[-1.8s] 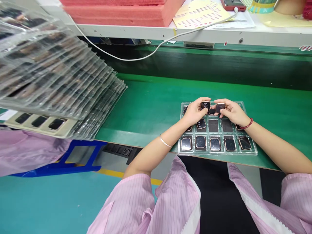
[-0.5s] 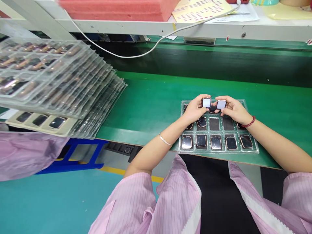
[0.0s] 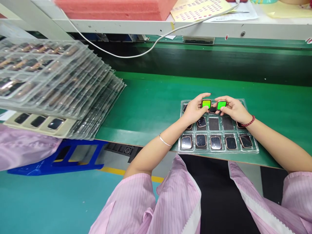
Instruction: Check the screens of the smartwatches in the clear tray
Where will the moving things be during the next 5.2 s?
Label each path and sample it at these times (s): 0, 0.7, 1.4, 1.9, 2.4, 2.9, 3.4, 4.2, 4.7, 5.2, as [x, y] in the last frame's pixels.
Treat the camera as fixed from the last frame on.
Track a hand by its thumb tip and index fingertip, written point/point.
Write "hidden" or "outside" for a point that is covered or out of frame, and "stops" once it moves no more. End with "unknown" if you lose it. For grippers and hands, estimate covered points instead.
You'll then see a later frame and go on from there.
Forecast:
square smartwatch with rose-gold rim: [206, 104] [206, 105] [208, 105] [207, 105] [206, 106] [206, 107] [205, 105] [204, 104] [205, 103] [204, 97]
square smartwatch with rose-gold rim: [221, 105] [221, 106] [224, 107] [222, 106] [222, 107] [222, 107] [221, 106] [220, 107] [221, 104] [231, 93]
left hand: [209, 109]/[211, 95] [212, 106]/[211, 104] [209, 103]/[212, 99] [210, 110]/[212, 99] [211, 109]/[212, 103] [210, 110]/[212, 103] [207, 111]/[211, 100] [208, 109]/[210, 100] [209, 111]/[208, 97] [200, 89]/[211, 100]
right hand: [217, 109]/[215, 101] [218, 107]/[214, 102] [218, 109]/[217, 106] [218, 112]/[216, 103] [217, 113]/[215, 106] [218, 113]/[215, 106] [220, 112]/[214, 105] [219, 112]/[213, 103] [217, 112]/[215, 96] [238, 86]/[221, 97]

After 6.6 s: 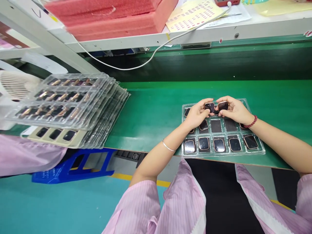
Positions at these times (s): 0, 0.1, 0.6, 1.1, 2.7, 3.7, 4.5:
square smartwatch with rose-gold rim: [209, 107] [209, 107] [210, 108] [209, 107] [208, 107] [217, 200] [204, 106]
square smartwatch with rose-gold rim: [223, 106] [223, 107] [223, 107] [223, 106] [223, 107] [227, 108] [228, 102]
left hand: [211, 111]/[213, 101] [211, 112]/[213, 101] [213, 113]/[214, 103] [212, 113]/[214, 103] [208, 115]/[213, 101] [210, 228]/[237, 176] [210, 110]/[208, 102]
right hand: [218, 113]/[217, 104] [219, 113]/[217, 105] [218, 113]/[217, 105] [219, 113]/[217, 104] [219, 115]/[217, 106] [231, 103]/[221, 101] [228, 104]/[220, 95]

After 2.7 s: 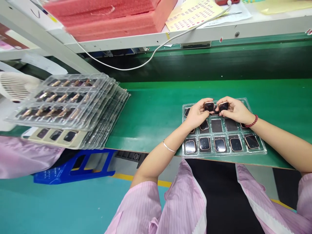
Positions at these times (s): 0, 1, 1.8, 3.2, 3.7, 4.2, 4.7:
square smartwatch with rose-gold rim: [209, 107] [219, 202] [204, 106] hidden [206, 107] [206, 106] [210, 104]
square smartwatch with rose-gold rim: [223, 107] [227, 107] [229, 101] hidden [223, 104] [222, 106] [223, 102]
left hand: [208, 115]/[213, 101] [212, 231]/[239, 176] [210, 109]/[208, 102] unknown
right hand: [219, 114]/[217, 105] [232, 103]/[222, 101] [228, 104]/[220, 94] unknown

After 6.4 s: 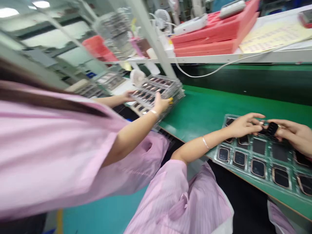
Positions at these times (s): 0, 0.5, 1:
square smartwatch with rose-gold rim: [262, 128] [263, 125] [254, 123]
left hand: [264, 130]/[266, 117] [265, 128]/[262, 120] [257, 128]/[261, 118]

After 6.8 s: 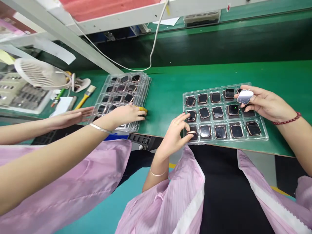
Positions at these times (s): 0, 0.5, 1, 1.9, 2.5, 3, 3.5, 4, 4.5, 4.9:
square smartwatch with rose-gold rim: [192, 134] [213, 93] [217, 99] [216, 104] [216, 102] [216, 101] [216, 100] [213, 96] stops
square smartwatch with rose-gold rim: [245, 97] [243, 98] [243, 101] [245, 105] [243, 105] [243, 105] [243, 105] [241, 102] stops
left hand: [193, 133]/[189, 132] [218, 95]/[220, 86] [217, 98]/[223, 90] [219, 100]/[222, 98] [219, 102]/[221, 98] unknown
right hand: [246, 97]/[240, 87] [245, 100]/[238, 91] [245, 104]/[236, 97] [242, 100]/[236, 100] [238, 103]/[233, 101] unknown

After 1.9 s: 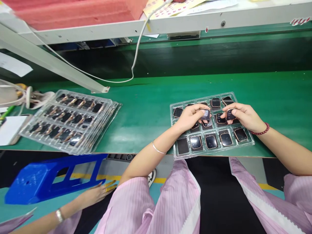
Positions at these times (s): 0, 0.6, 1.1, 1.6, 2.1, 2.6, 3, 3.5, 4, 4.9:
square smartwatch with rose-gold rim: [205, 115] [205, 113] [204, 112] [204, 111] [201, 107] [201, 107] [202, 109] [200, 103] stops
square smartwatch with rose-gold rim: [231, 115] [230, 114] [230, 114] [230, 114] [227, 112] [226, 113] [225, 112] [228, 105] [217, 99] [216, 103]

